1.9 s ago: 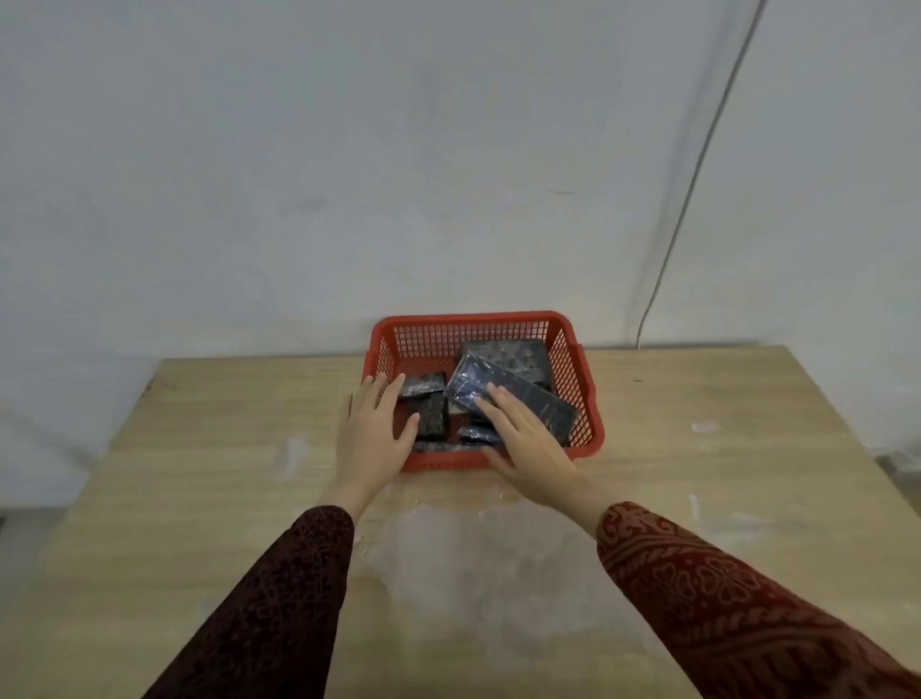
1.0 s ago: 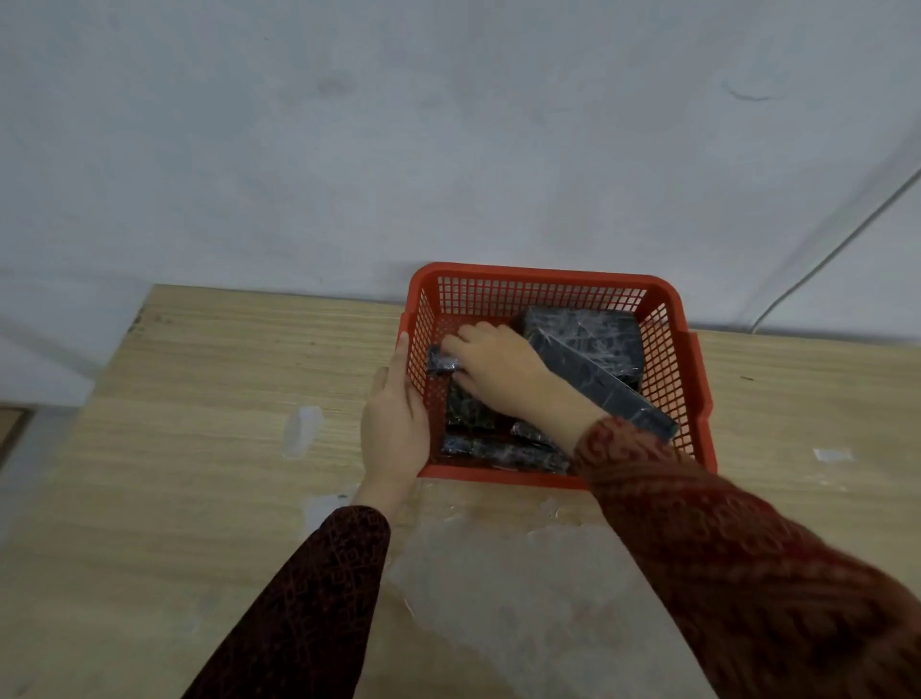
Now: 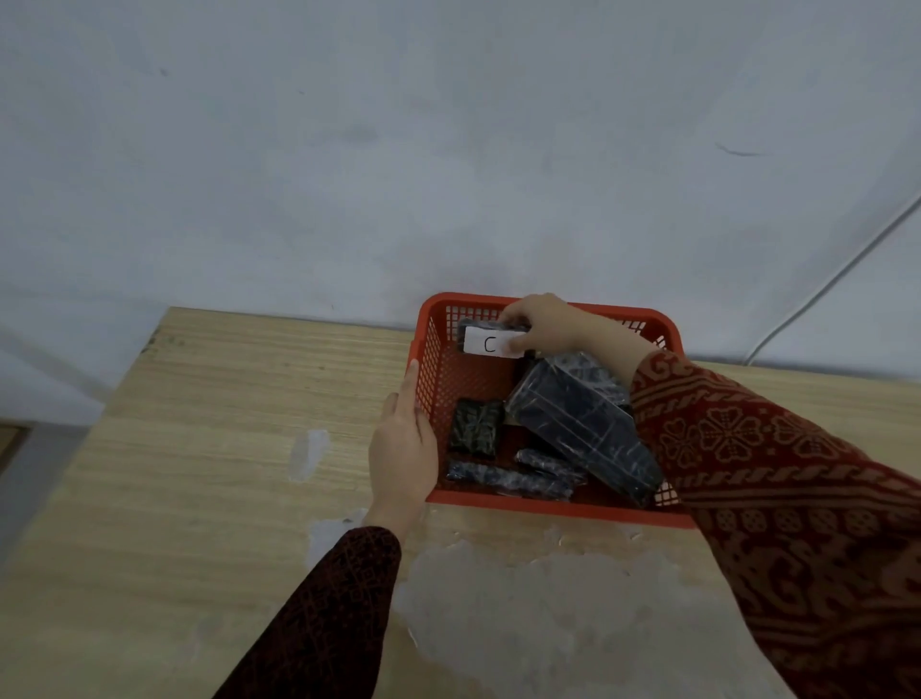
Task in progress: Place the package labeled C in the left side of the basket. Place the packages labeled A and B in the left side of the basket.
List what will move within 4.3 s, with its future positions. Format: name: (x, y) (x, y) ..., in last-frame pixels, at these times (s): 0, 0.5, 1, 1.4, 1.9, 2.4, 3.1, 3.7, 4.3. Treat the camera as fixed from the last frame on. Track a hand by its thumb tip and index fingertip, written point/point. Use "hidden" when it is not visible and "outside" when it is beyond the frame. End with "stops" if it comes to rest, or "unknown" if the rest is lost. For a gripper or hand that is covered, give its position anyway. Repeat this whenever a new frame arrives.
small flat black package labeled C: (492, 339) (474, 352) stops
small greenish-black package labeled C: (476, 427) (476, 427) (467, 437) (476, 392) (478, 374) (480, 376) (453, 387) stops
long black package labeled A: (587, 428) (587, 428) (587, 428) (587, 428) (587, 428) (587, 428) (587, 428) (619, 443) (723, 384)
right hand: (500, 347)/(498, 332) (493, 344)/(490, 336) (474, 430)/(453, 410) (466, 391)/(444, 385) (480, 372)/(472, 350) (479, 366)/(491, 357) (448, 381)/(464, 377) (549, 466)/(579, 399) (645, 416)/(727, 342)

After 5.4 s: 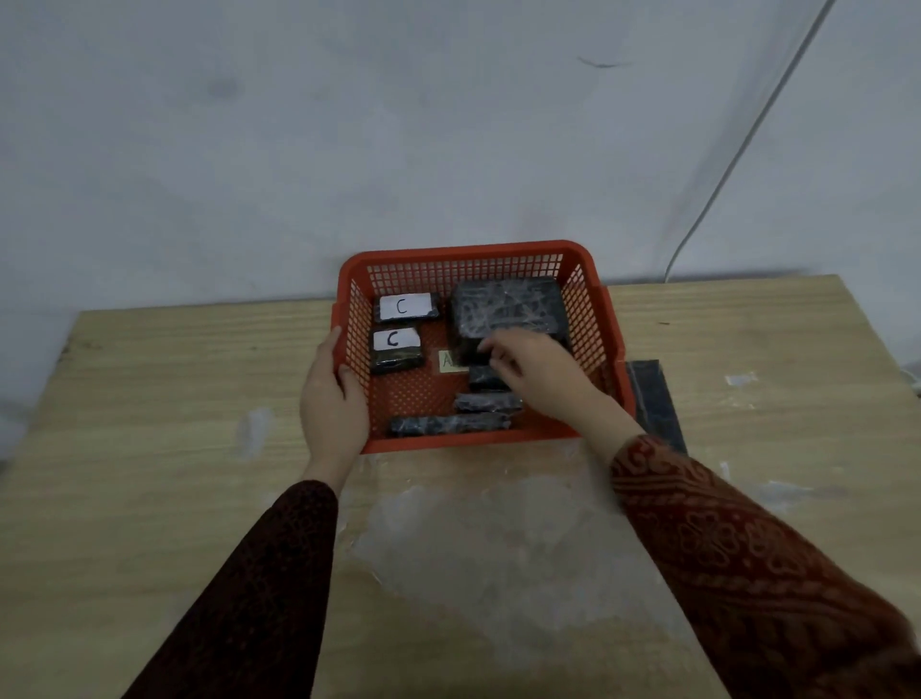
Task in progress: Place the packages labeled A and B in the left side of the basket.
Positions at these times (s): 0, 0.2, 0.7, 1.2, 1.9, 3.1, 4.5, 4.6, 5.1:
small square black package labeled A: (486, 378) (480, 381) (443, 367) (409, 372) (389, 373) stops
small narrow black package labeled A: (488, 402) (488, 402) (488, 402) (488, 402) (488, 402) (417, 389) (402, 399) stops
thin black package labeled B: (450, 424) (450, 424) (450, 424) (450, 424) (450, 424) (450, 424) (467, 369) (466, 370) (445, 413)
right hand: (504, 363)/(484, 352) (503, 376)/(468, 356) (441, 366)/(439, 345) (408, 380)/(394, 352) (402, 375)/(396, 363) (420, 402)/(434, 389) (487, 382)/(495, 375) (486, 376)/(494, 386) (467, 409)/(474, 414)

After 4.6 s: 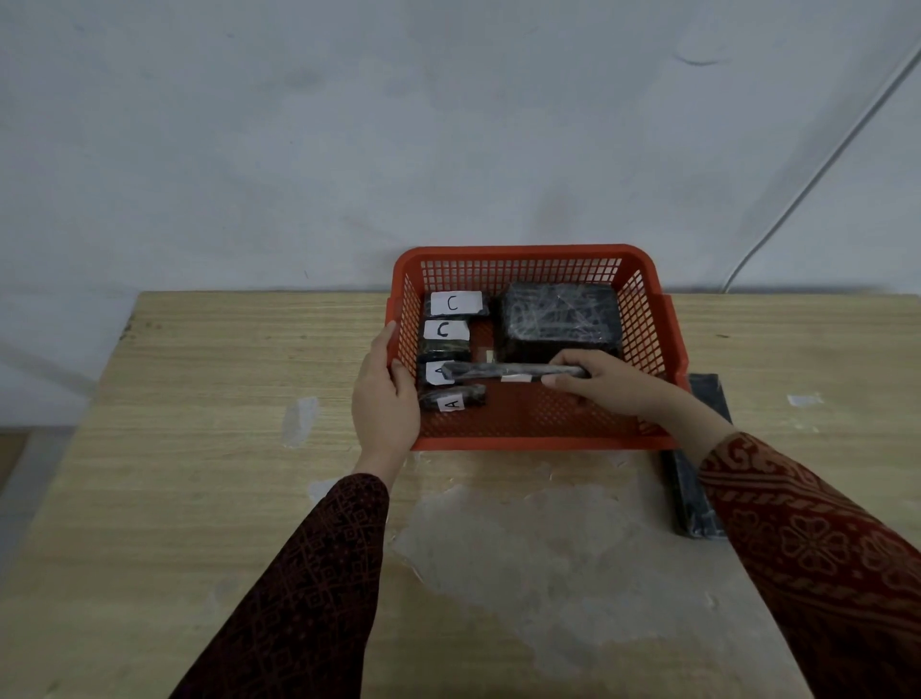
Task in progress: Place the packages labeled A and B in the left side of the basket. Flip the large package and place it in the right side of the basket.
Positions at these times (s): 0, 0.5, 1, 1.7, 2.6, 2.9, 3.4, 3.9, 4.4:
thin black package labeled B: (515, 372) (491, 414) (490, 424) stops
large black package labeled A: (560, 320) (560, 320) (560, 320) (560, 320) (564, 322) (571, 331) (597, 422) (579, 357) (583, 477)
left hand: (394, 360)/(390, 322) (394, 359)/(391, 321) (393, 359)/(390, 321) (395, 358)/(391, 319) (549, 327)/(513, 297) (518, 303)/(507, 299) (545, 370)/(507, 326) (604, 401)/(533, 339) (591, 477)/(571, 391)
right hand: (540, 380)/(545, 390) (517, 412)/(523, 417) (483, 407)/(491, 380) (475, 391)/(478, 387) (579, 375)/(623, 308) (596, 364)/(623, 290) (643, 356)/(656, 341) (660, 390)/(620, 364) (650, 409)/(634, 312)

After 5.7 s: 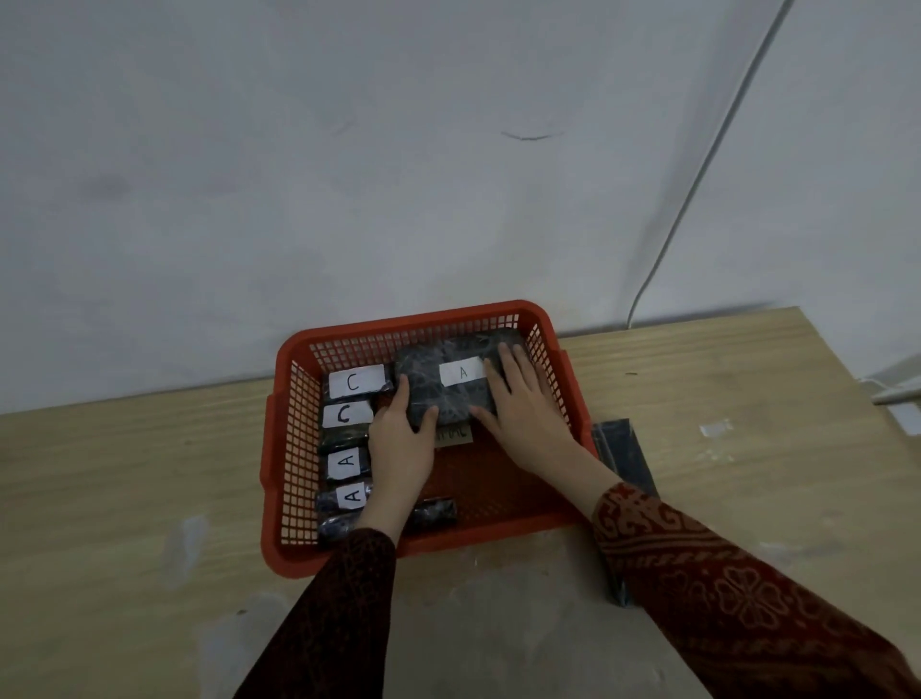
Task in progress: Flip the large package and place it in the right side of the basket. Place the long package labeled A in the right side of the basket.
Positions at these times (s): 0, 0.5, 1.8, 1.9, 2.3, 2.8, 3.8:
long black package labeled A: (623, 468) (623, 468) (601, 479) (553, 454) (472, 411) (475, 442) (466, 438)
left hand: (433, 404)/(398, 372) (439, 404)/(410, 370) (595, 556)/(552, 455) (519, 525)/(467, 436) (426, 476)/(396, 446) (422, 481)/(409, 462) (460, 495)/(443, 467)
right hand: (471, 402)/(489, 355) (486, 435)/(490, 380) (808, 571)/(726, 564) (695, 543)/(667, 524) (531, 447)/(547, 398) (519, 467)/(529, 437) (489, 469)/(516, 429)

